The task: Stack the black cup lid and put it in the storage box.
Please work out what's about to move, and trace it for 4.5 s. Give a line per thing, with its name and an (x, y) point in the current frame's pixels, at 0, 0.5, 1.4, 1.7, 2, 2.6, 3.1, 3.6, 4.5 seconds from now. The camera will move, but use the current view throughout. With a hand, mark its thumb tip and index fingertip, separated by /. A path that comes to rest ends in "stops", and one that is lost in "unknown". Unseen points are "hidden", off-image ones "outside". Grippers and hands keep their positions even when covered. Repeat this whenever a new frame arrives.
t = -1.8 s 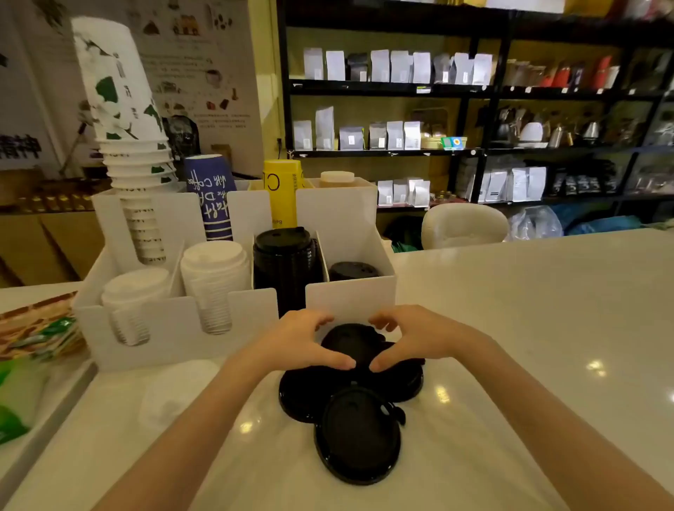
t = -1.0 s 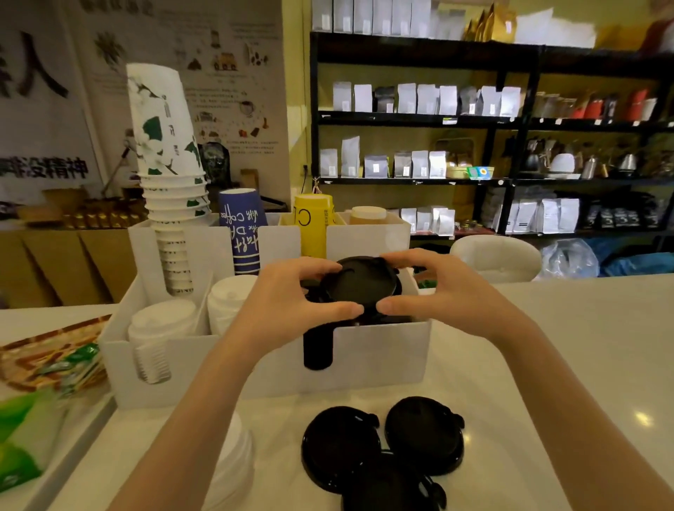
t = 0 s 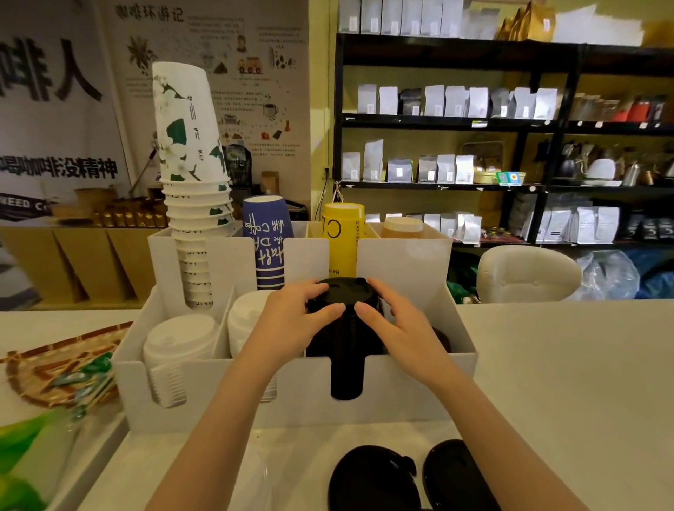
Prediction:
black cup lid: (459, 478) (459, 478) (459, 478) (464, 472) (467, 449) (391, 301) (346, 288) (345, 290) (349, 307)
left hand: (342, 298)/(330, 269) (345, 299)/(332, 269) (491, 491)/(464, 424) outside/(469, 467) (508, 503)/(482, 434) (416, 323)/(388, 267) (365, 298)/(337, 263) (361, 299)/(335, 272) (445, 505)/(423, 420)
right hand: (356, 303)/(356, 280) (358, 305)/(357, 281) (506, 456)/(488, 433) (510, 472)/(482, 450) (517, 448)/(487, 423) (434, 279)/(411, 264) (370, 283)/(365, 259) (364, 285)/(358, 264) (458, 454)/(434, 441)

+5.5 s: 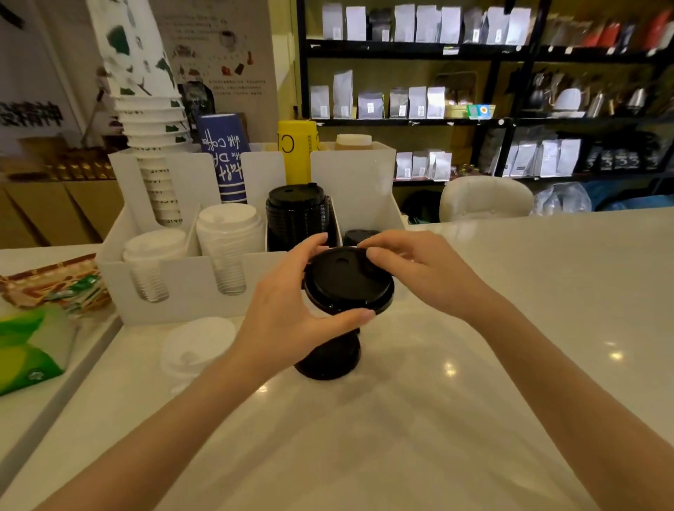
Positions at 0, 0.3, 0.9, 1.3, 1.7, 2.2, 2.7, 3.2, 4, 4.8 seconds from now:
black cup lid: (349, 280) (316, 206) (300, 189) (299, 195) (297, 193) (297, 193) (297, 193) (297, 193) hidden hidden
black cup lid: (327, 353) (327, 353) (327, 353) (327, 353) (327, 353) (327, 353) (335, 350) (316, 269) (302, 185) (301, 190)
left hand: (376, 320)/(339, 229) (339, 228)/(295, 158) (319, 199)/(280, 155) (319, 208)/(285, 167) (325, 188)/(290, 146) (349, 325)/(325, 263) (347, 370)/(319, 309) (335, 290)/(298, 226) (317, 197)/(278, 148) (315, 200)/(294, 172)
right hand: (368, 243)/(350, 239) (337, 179)/(329, 164) (327, 172)/(316, 160) (327, 178)/(312, 178) (335, 155)/(323, 145) (343, 260)/(332, 270) (349, 311)/(344, 334) (336, 232)/(325, 251) (329, 161)/(307, 164) (323, 177)/(313, 183)

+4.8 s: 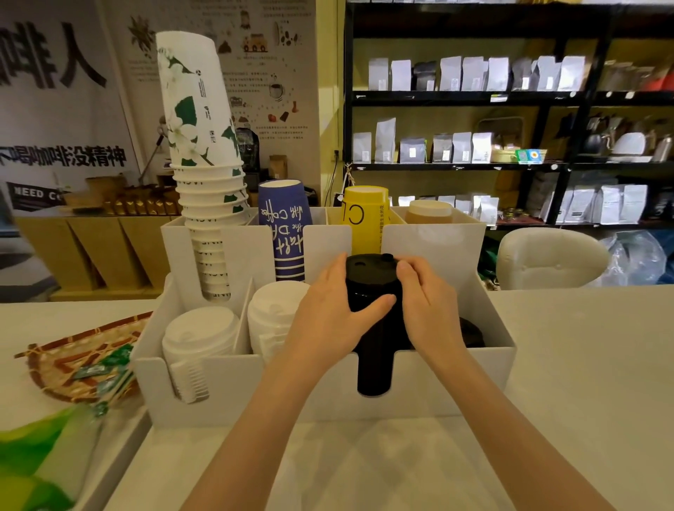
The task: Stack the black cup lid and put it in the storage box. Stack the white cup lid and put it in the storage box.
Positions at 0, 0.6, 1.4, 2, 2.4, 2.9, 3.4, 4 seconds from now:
stack of white cup lids: (284, 487) (284, 487) outside (224, 454) (186, 312) (190, 309) (191, 315) (193, 318)
left hand: (396, 291)/(367, 252) (363, 278)/(351, 241) outside/(235, 431) outside/(218, 387) (208, 350)/(188, 279) (203, 339)/(195, 283) (202, 341)/(193, 286) (211, 343)/(190, 289)
right hand: (403, 259)/(387, 263) (392, 245)/(384, 227) (262, 481)/(264, 434) (254, 414)/(242, 394) (210, 289)/(211, 264) (214, 291)/(222, 281) (207, 292)/(216, 289) (205, 295)/(214, 291)

